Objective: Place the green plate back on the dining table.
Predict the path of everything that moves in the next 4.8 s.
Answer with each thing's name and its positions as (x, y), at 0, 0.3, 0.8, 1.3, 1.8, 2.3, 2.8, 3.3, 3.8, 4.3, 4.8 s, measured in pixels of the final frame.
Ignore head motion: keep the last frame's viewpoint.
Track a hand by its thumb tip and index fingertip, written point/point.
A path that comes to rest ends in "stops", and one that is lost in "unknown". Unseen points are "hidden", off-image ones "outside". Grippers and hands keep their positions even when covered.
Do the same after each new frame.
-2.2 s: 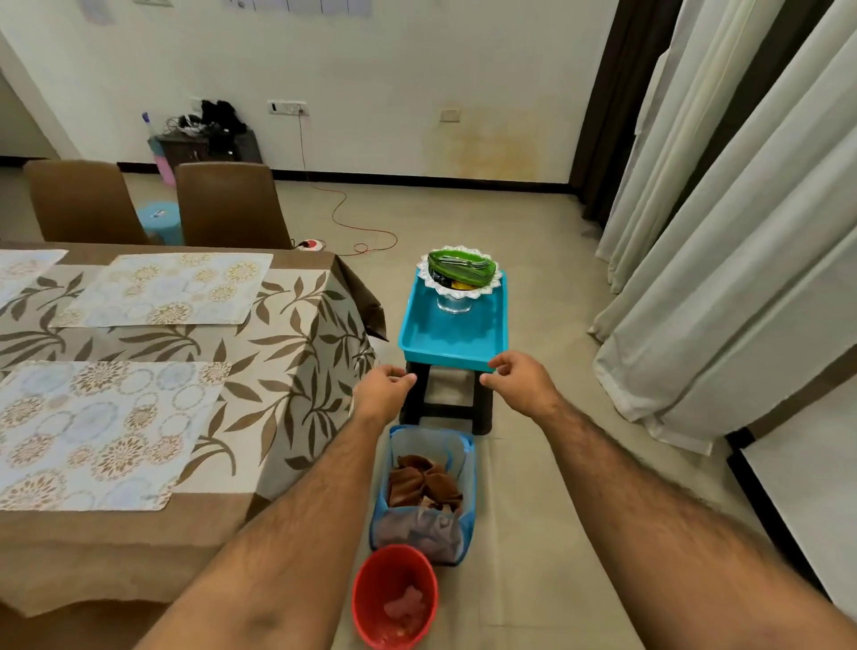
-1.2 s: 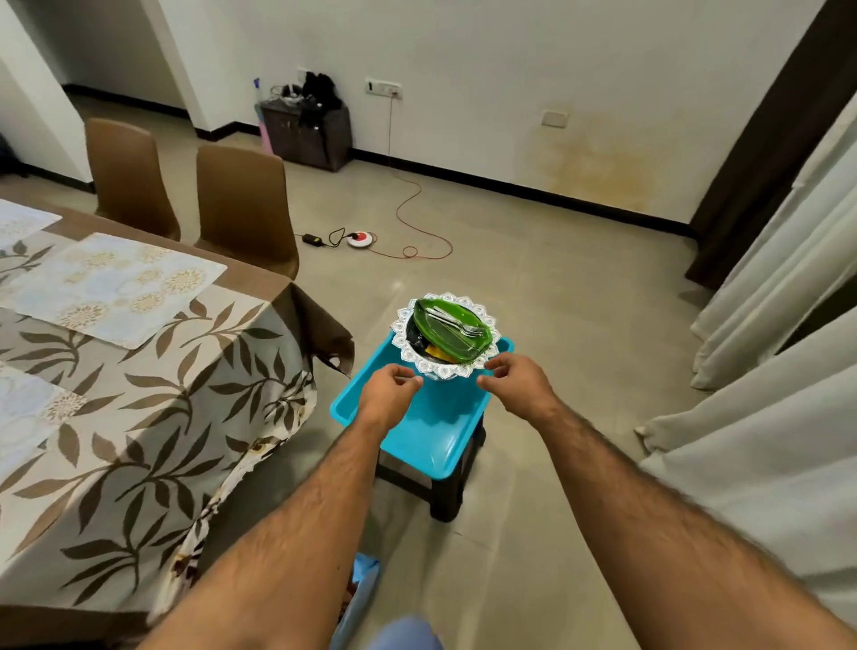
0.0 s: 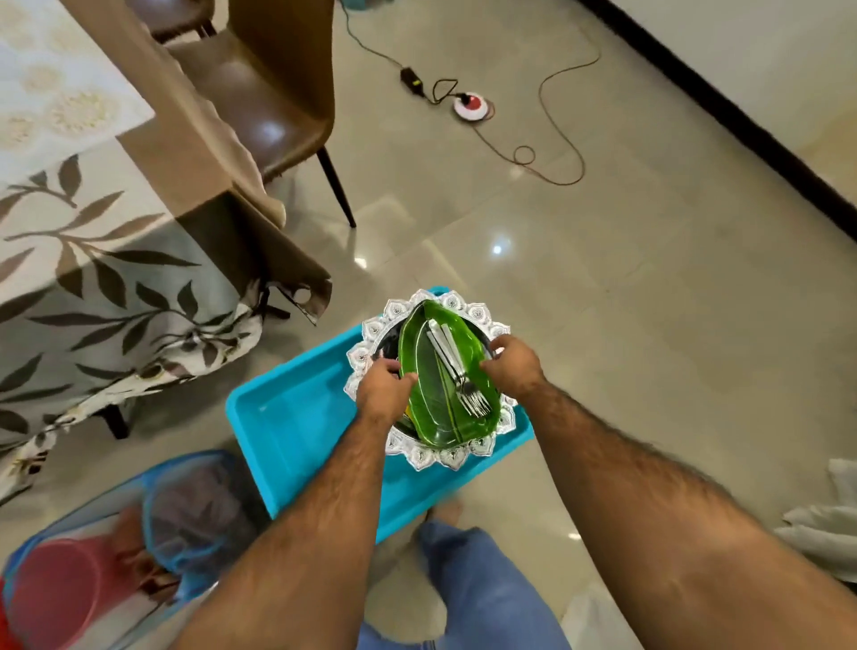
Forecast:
green leaf-shaped plate: (449, 374) (449, 372) (444, 374) (443, 376) (490, 356) (478, 359) (372, 340) (296, 327) (420, 249) (467, 150) (454, 27)
bunch of metal forks: (457, 367) (457, 367) (460, 370) (457, 373) (405, 385) (415, 393) (425, 401) stops
left hand: (414, 372)/(398, 366) (430, 359)/(419, 354) (463, 360)/(444, 358) (461, 359)/(457, 367) (412, 372)/(401, 378) (429, 371)/(419, 367) (290, 308)/(342, 327) (158, 302)/(248, 314) (318, 240)/(362, 260) (392, 129)/(408, 170) (403, 3)/(411, 57)
right hand: (485, 365)/(489, 348) (476, 356)/(483, 346) (463, 367)/(470, 365) (464, 370)/(467, 364) (514, 345)/(519, 342) (505, 350)/(510, 347) (405, 326)/(403, 317) (320, 303)/(319, 285) (438, 212)/(437, 194) (478, 118)/(499, 97) outside

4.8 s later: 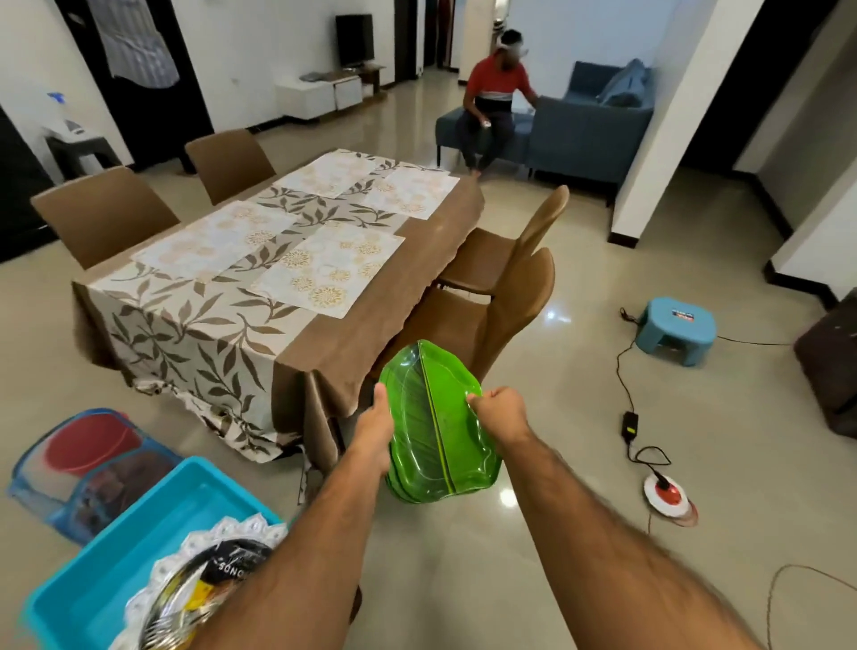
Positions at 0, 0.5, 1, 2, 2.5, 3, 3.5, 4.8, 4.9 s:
green leaf-shaped plate: (438, 422) (421, 327) (381, 258) (350, 253) (345, 261) (341, 268) (333, 252) stops
green leaf-shaped plate: hidden hidden (343, 287) (279, 283) (270, 280) (281, 270) (274, 253) (233, 238) (230, 238)
left hand: (384, 383)/(397, 410) (371, 297)/(384, 323) (324, 247)/(335, 277) (255, 242)/(255, 267) (247, 236)/(249, 258) (263, 224)/(261, 249) (252, 220)/(258, 241) (139, 208)/(145, 222) (143, 207)/(151, 220)
right hand: (471, 394)/(477, 405) (441, 306)/(446, 311) (404, 248)/(406, 244) (365, 247)/(363, 246) unknown

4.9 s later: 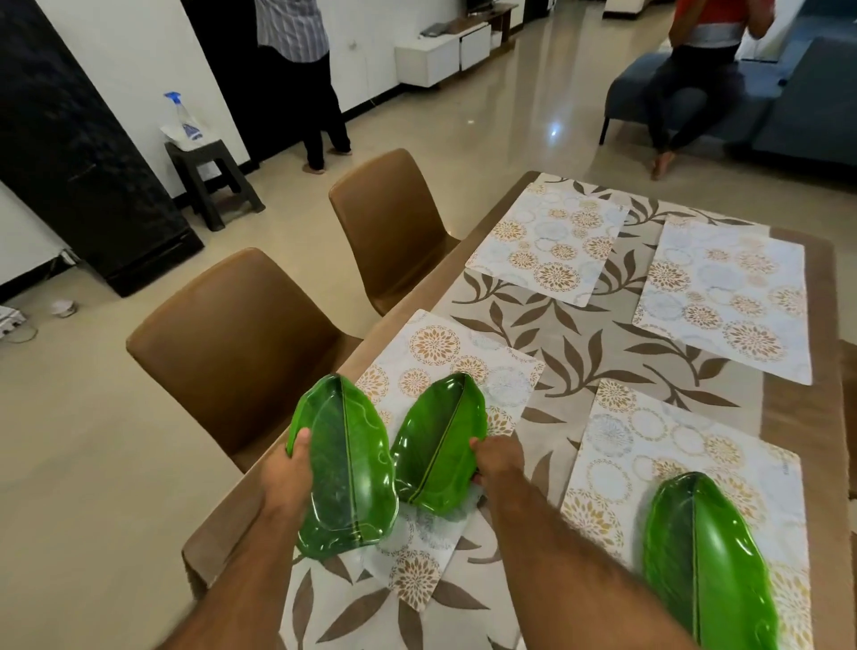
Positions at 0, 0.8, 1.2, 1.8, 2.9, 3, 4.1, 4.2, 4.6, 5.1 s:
green leaf-shaped plate: (439, 444) (437, 425) (414, 433) stops
green leaf-shaped plate: (343, 465) (379, 459) (533, 495) outside outside outside outside outside outside outside
left hand: (303, 429)/(313, 444) (344, 419)/(352, 438) (493, 439)/(479, 448) outside outside outside outside outside outside outside
right hand: (468, 440)/(466, 443) (462, 427)/(466, 447) (569, 483)/(573, 472) outside outside outside outside outside outside outside

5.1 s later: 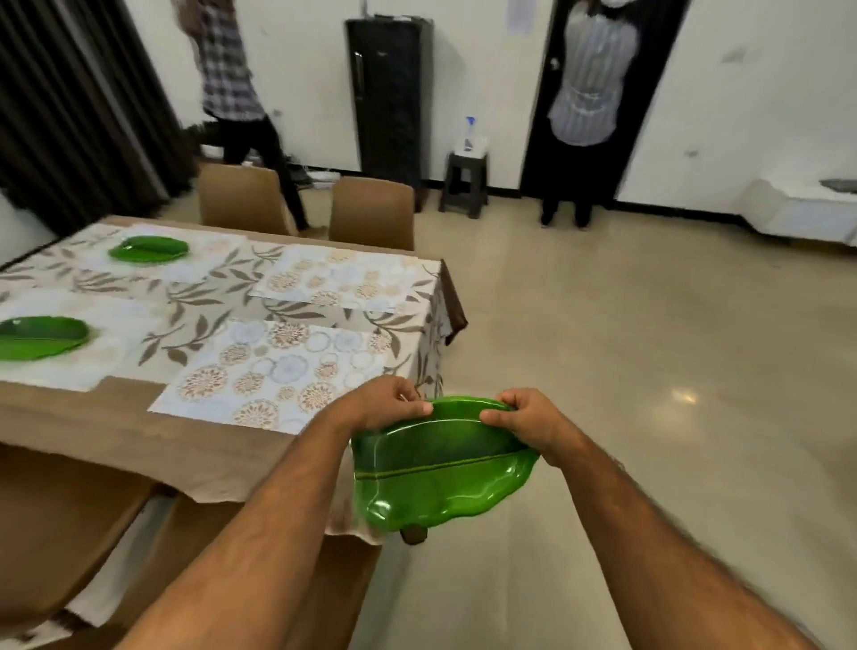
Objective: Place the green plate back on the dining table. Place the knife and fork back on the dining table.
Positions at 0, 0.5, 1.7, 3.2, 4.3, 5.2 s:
green leaf-shaped plate: (442, 462) (381, 352) (309, 351) (285, 354) stops
left hand: (433, 405)/(419, 413) (334, 366)/(325, 379) (287, 361)/(270, 370) (335, 271)/(325, 275) (333, 276)/(323, 280) (259, 442)/(252, 450)
right hand: (480, 419)/(488, 421) (416, 337)/(421, 341) (315, 337)/(319, 336) (357, 261)/(359, 263) (345, 259)/(345, 257) (262, 420)/(266, 422)

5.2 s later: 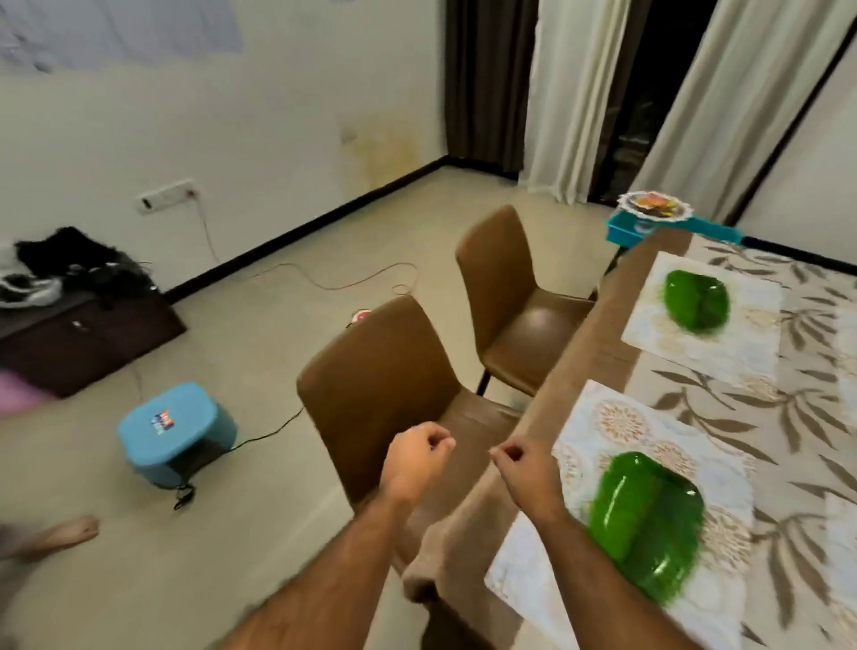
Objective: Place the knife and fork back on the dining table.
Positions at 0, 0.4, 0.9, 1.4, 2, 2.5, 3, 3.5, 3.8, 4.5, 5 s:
bunch of metal forks: hidden hidden hidden hidden hidden (654, 212) (654, 212) (654, 212) (656, 212) (677, 187) (707, 169)
left hand: (452, 439)/(452, 435) (357, 353)/(358, 351) (298, 268)/(301, 268) (347, 215)/(351, 218) (460, 150)/(463, 152) (541, 142)/(544, 145) (621, 144)/(624, 146) (649, 174)/(650, 177) (657, 188)/(658, 192) (681, 174)/(679, 180) (715, 164)/(712, 161)
right hand: (492, 451)/(493, 457) (390, 354)/(392, 362) (330, 264)/(330, 267) (376, 232)/(375, 233) (472, 153)/(473, 158) (549, 151)/(549, 154) (630, 156)/(630, 156) (657, 186)/(655, 191) (657, 203)/(658, 210) (678, 181)/(676, 180) (702, 163)/(701, 165)

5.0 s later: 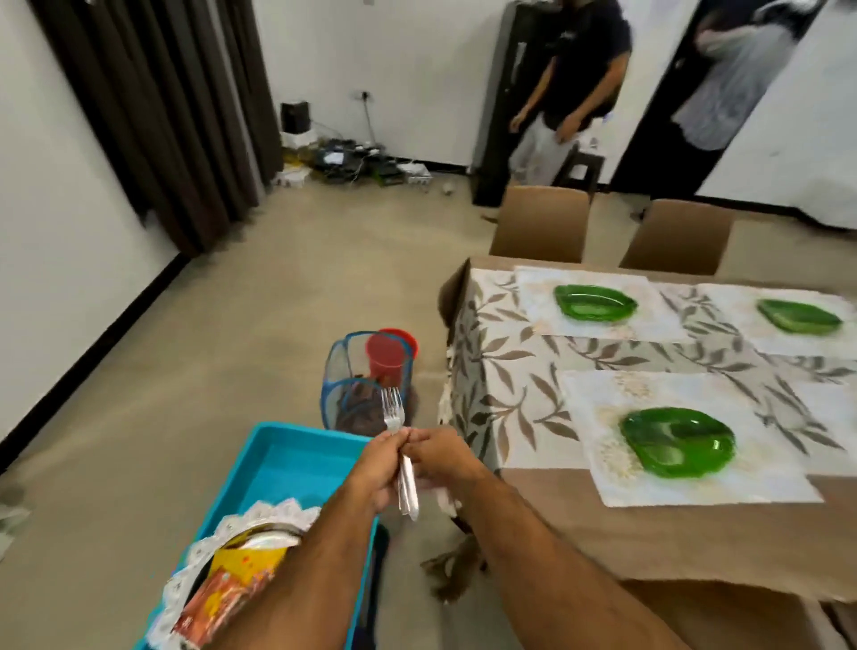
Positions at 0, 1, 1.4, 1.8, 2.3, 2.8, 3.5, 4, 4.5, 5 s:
bunch of metal forks: (400, 452) (608, 409) (637, 426) (634, 435) (626, 433) (643, 433) (702, 466) (797, 513) outside outside
single metal fork: hidden hidden (663, 412) (731, 426) (749, 439) stops
left hand: (406, 435)/(420, 439) (622, 398)/(624, 408) (658, 417)/(662, 423) (654, 425)/(656, 428) (651, 425)/(642, 426) (665, 424)/(662, 428) (715, 453)/(718, 464) (811, 499)/(824, 513) outside outside
right hand: (403, 462)/(396, 465) (626, 407)/(634, 416) (673, 428)/(669, 433) (748, 443)/(738, 443) (768, 450)/(760, 448) (767, 449)/(757, 446) (717, 466)/(717, 467) (814, 513)/(831, 519) outside outside

